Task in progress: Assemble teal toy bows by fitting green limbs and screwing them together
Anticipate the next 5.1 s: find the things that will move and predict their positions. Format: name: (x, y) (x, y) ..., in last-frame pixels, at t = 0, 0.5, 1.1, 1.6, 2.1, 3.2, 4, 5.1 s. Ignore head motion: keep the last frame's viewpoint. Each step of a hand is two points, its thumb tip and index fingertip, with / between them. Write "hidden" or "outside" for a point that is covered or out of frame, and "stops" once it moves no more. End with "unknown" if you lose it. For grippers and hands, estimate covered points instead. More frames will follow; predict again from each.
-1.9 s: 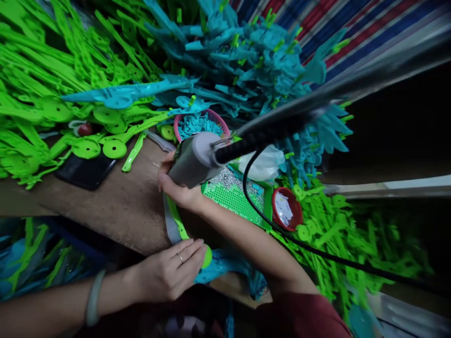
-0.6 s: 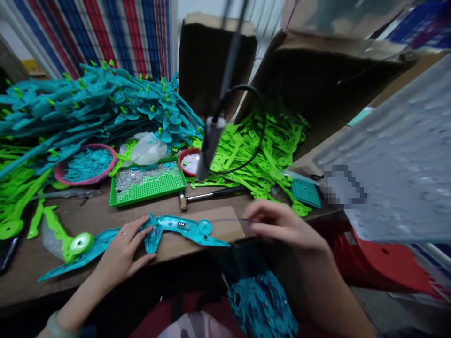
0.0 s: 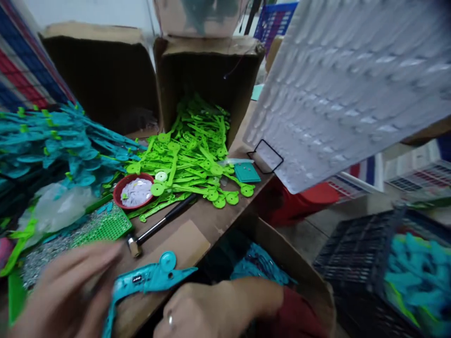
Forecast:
green limb half with hollow disc: hidden (211, 188) outside outside outside outside outside outside
right hand: outside (196, 316)/(171, 301) outside/(85, 318) outside outside outside outside/(82, 322) outside

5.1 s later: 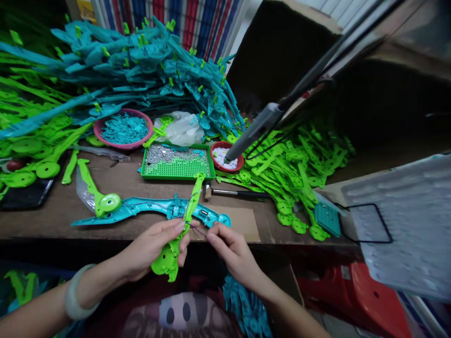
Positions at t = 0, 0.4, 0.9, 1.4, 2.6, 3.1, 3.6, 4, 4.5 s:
green limb half with hollow disc: (185, 225) (187, 222) (189, 215) (189, 208) (196, 208) (207, 212) outside (247, 219) (246, 217)
left hand: (188, 223)/(190, 238) (187, 231)/(185, 252) (188, 223)/(197, 224) (189, 210)/(183, 229) (191, 217)/(186, 226) (203, 221)/(200, 231) (278, 266)/(270, 227) (229, 218)/(223, 224) (227, 226)/(229, 227)
right hand: (207, 232)/(211, 248) (205, 224)/(200, 200) (199, 206)/(201, 208) (196, 198)/(191, 201) (206, 208)/(198, 203) (207, 209)/(203, 208) (427, 312)/(443, 303) (269, 207)/(269, 213) (258, 215)/(261, 209)

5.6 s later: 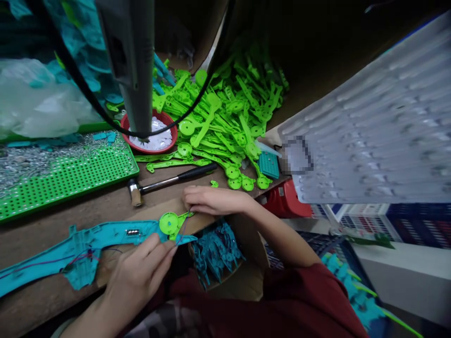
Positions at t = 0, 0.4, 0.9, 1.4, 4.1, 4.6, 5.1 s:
teal toy bow body: (82, 255) (82, 255) (78, 257) (78, 255) (75, 274) stops
green limb half with hollow disc: (183, 218) (181, 218) (181, 218) (179, 221) (187, 208) stops
left hand: (170, 252)/(176, 247) (165, 255)/(173, 251) (157, 236)/(153, 244) (158, 244)/(163, 246) (131, 222)/(133, 238) unknown
right hand: (189, 210)/(193, 215) (190, 210)/(191, 214) (182, 223)/(189, 220) (180, 219)/(185, 217) (166, 241)/(163, 233) (164, 241)/(156, 228) (159, 243)/(150, 233)

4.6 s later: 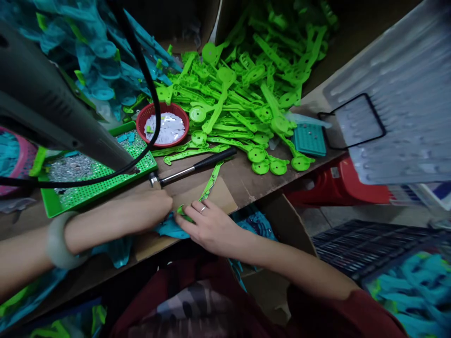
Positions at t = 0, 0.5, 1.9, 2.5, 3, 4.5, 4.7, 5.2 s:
teal toy bow body: (118, 249) (118, 249) (113, 244) (115, 243) (114, 241) (115, 224) (109, 239) (90, 255)
green limb half with hollow disc: (204, 197) (203, 195) (196, 200) (196, 202) (195, 201) (193, 193) (193, 199) (187, 209)
clear plastic blade insert: hidden hidden hidden hidden hidden outside (284, 58) (235, 162)
right hand: (185, 227)/(177, 215) (180, 229)/(172, 220) (206, 202)/(201, 199) (204, 199)/(199, 199) (199, 197)/(198, 198) outside (257, 93)/(243, 107) (225, 183)/(224, 172)

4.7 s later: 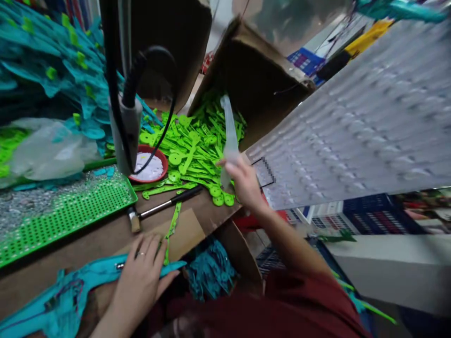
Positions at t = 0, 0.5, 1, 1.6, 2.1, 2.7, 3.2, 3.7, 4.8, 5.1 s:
teal toy bow body: (70, 296) (45, 324) (44, 318) (46, 319) (53, 318) (49, 323) (38, 335) (33, 335) (36, 326) (37, 325)
green limb half with hollow disc: (171, 230) (173, 244) (166, 237) (169, 230) (172, 228) (175, 230) (170, 241) (153, 264) (155, 245) (157, 243)
clear plastic blade insert: (230, 141) (203, 196) (204, 203) (204, 203) (204, 203) (204, 203) (205, 195) (236, 220) (170, 236) (169, 237)
left hand: (177, 264)/(168, 240) (167, 288)/(165, 254) (172, 281)/(168, 245) (175, 264)/(171, 239) (163, 254)/(165, 242) (161, 253)/(163, 239) (160, 255)/(161, 238) (158, 294)/(149, 261) (151, 287)/(159, 267) (150, 286)/(161, 264)
right hand: (221, 159)/(212, 163) (199, 213)/(198, 205) (172, 232)/(171, 232) (167, 231)/(172, 234) (167, 240)/(165, 239) (166, 240)/(164, 240) (206, 202)/(216, 190) (227, 214)/(222, 208) (165, 231)/(171, 233) (168, 233)/(177, 213)

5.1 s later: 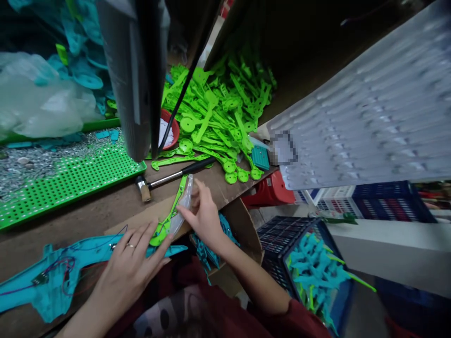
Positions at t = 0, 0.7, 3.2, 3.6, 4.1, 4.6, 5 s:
teal toy bow body: (53, 280) (59, 276) hidden (42, 279) (47, 273) (54, 262) (56, 260)
green limb half with hollow disc: (171, 214) (179, 204) (187, 209) hidden hidden hidden hidden
clear plastic blade insert: (181, 208) (181, 210) (188, 205) (188, 205) (187, 192) stops
green limb cover with round disc: hidden hidden (243, 188) (176, 213) (174, 201) stops
right hand: (179, 205)/(189, 186) (185, 206)/(180, 189) (250, 163)/(226, 170) (173, 277)/(167, 234) (163, 250)/(160, 220) stops

